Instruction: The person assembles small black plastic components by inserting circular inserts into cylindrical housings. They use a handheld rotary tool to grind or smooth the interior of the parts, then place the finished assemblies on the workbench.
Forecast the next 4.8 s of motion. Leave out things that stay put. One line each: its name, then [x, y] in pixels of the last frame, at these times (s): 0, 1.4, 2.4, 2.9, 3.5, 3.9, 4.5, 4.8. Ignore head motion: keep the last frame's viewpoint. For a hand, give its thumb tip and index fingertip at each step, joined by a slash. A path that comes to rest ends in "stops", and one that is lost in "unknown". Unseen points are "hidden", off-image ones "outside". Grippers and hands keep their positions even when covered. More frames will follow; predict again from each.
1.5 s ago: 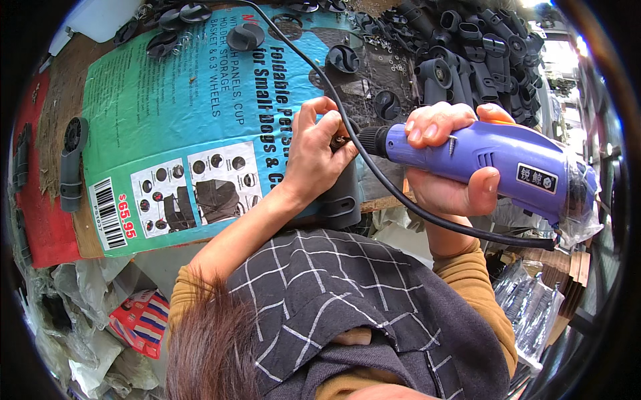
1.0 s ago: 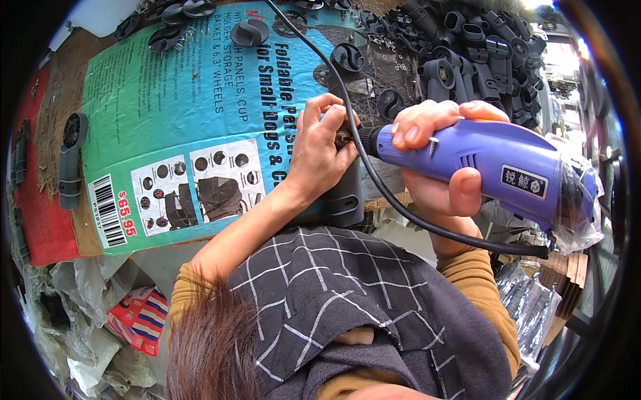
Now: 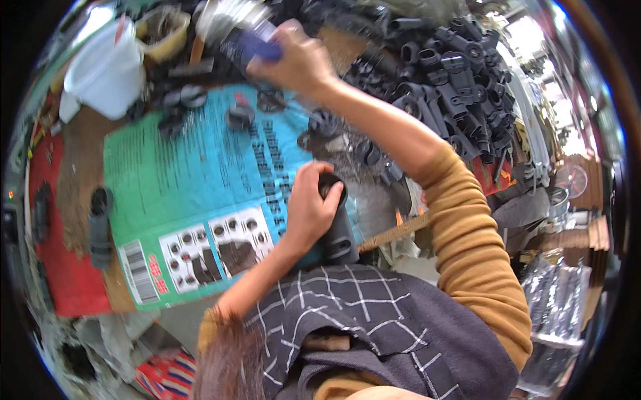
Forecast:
purple electric screwdriver: [250, 42] [252, 83] stops
grey plastic joint housing: [100, 227] [103, 218] [233, 226] stops
grey plastic joint housing: [45, 285] [45, 285] [44, 287] [147, 220] [179, 196] [179, 196] [182, 210] [170, 233]
grey plastic joint housing: [43, 212] [43, 212] [43, 212] [43, 212] [51, 202] [119, 228] [121, 243] [121, 243]
grey plastic joint housing: hidden [35, 222] [35, 222] [35, 222] [40, 216] [89, 236] [96, 247] [96, 247]
left hand: [338, 186]/[328, 168] [121, 226]/[99, 217] [54, 303]/[54, 306] [88, 279]/[88, 279] [43, 222]/[36, 231] [98, 259]/[85, 261] [190, 220]/[156, 188] [196, 136]/[191, 123]
right hand: [258, 71]/[275, 41] [403, 31]/[399, 23] [152, 203]/[135, 168] unknown

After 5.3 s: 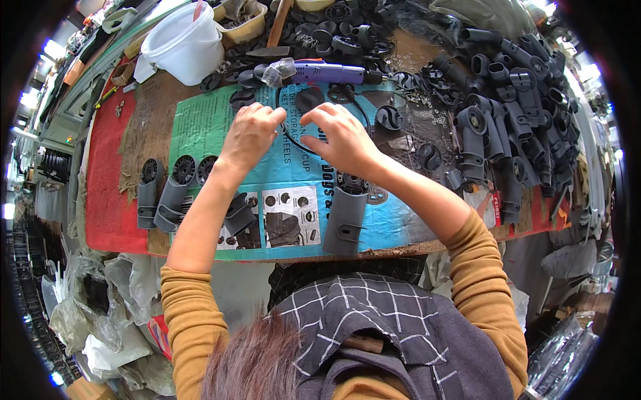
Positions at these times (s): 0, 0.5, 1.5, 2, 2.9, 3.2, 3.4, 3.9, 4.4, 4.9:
grey plastic joint housing: [347, 212] [347, 212] [347, 212] [347, 212] [369, 212] [368, 215] [369, 217] [374, 221] [399, 228] [389, 215]
small metal coil spring: [283, 130] [345, 159] [369, 175] [369, 175] [369, 175] hidden hidden hidden hidden hidden
black plastic joint head with socket: hidden hidden hidden [370, 37] [387, 156] [369, 174] [367, 174] [375, 184] [397, 192] [388, 195]
left hand: [273, 131]/[276, 118] [348, 165]/[336, 159] [321, 156]/[318, 149] [334, 128]/[328, 112] [372, 206]/[350, 158] [373, 203]/[354, 161] [365, 186]/[354, 166] [377, 190]/[353, 178] [401, 198]/[390, 179] [395, 218]/[381, 169]
right hand: [305, 144]/[308, 125] [348, 164]/[341, 142] [382, 140]/[385, 120] [372, 54]/[380, 36] [397, 173]/[399, 146] [379, 179]/[373, 158] [383, 183]/[375, 163] [375, 202]/[374, 180] [396, 230]/[387, 186] [392, 215]/[398, 189]

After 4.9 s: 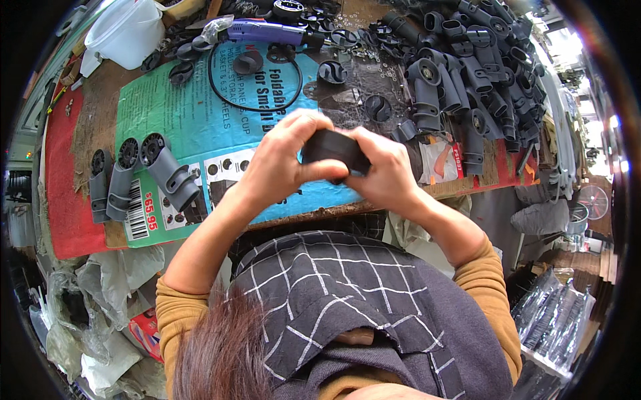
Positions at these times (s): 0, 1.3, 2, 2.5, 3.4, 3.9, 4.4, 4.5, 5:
purple electric screwdriver: [265, 32] [265, 32] [265, 32] [265, 32] [281, 4] [441, 73] [437, 85] [434, 89] [416, 97]
left hand: [343, 170]/[323, 121] [338, 151]/[322, 121] [346, 144]/[324, 111] [347, 142]/[326, 113] [350, 139]/[340, 134] [345, 138]/[334, 134] [347, 142]/[337, 134] [347, 142]/[337, 133] [345, 142]/[332, 130]
right hand: [342, 170]/[345, 142] [372, 70]/[378, 68] [335, 127]/[338, 125] [335, 55]/[342, 54] [294, 29]/outside [423, 75]/[421, 53] [475, 92]/[438, 50] [465, 96]/[436, 54] [430, 110]/[375, 85]

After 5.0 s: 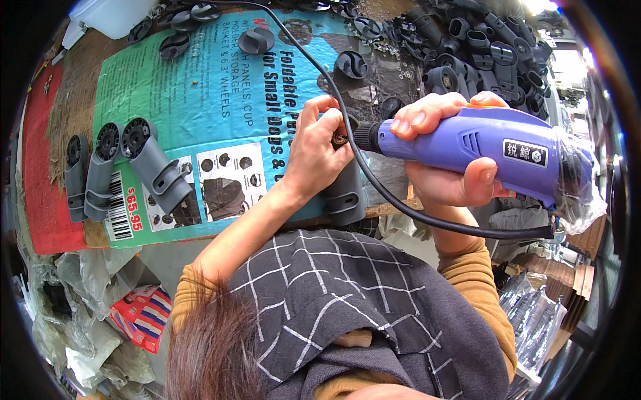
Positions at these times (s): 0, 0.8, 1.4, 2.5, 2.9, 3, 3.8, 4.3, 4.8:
purple electric screwdriver: [479, 148] [450, 128] [260, 1] [280, 10] stops
grey plastic joint housing: [156, 165] [156, 165] [156, 165] [270, 170] [345, 163] stops
left hand: [356, 145]/[344, 129] [345, 140]/[347, 113] [348, 135]/[343, 114] [264, 153]/[242, 96] [327, 123]/[307, 92] [298, 96]/[287, 78] [199, 52]/[197, 47] [218, 30]/[216, 23] [199, 45]/[200, 32]
right hand: [497, 176]/[425, 108] [465, 202]/[429, 70] [267, 21]/outside [455, 34]/[455, 32] [344, 44]/[346, 40] [321, 34]/[325, 30] [302, 43]/[308, 37] [337, 67]/[342, 64] [339, 74]/[343, 72]

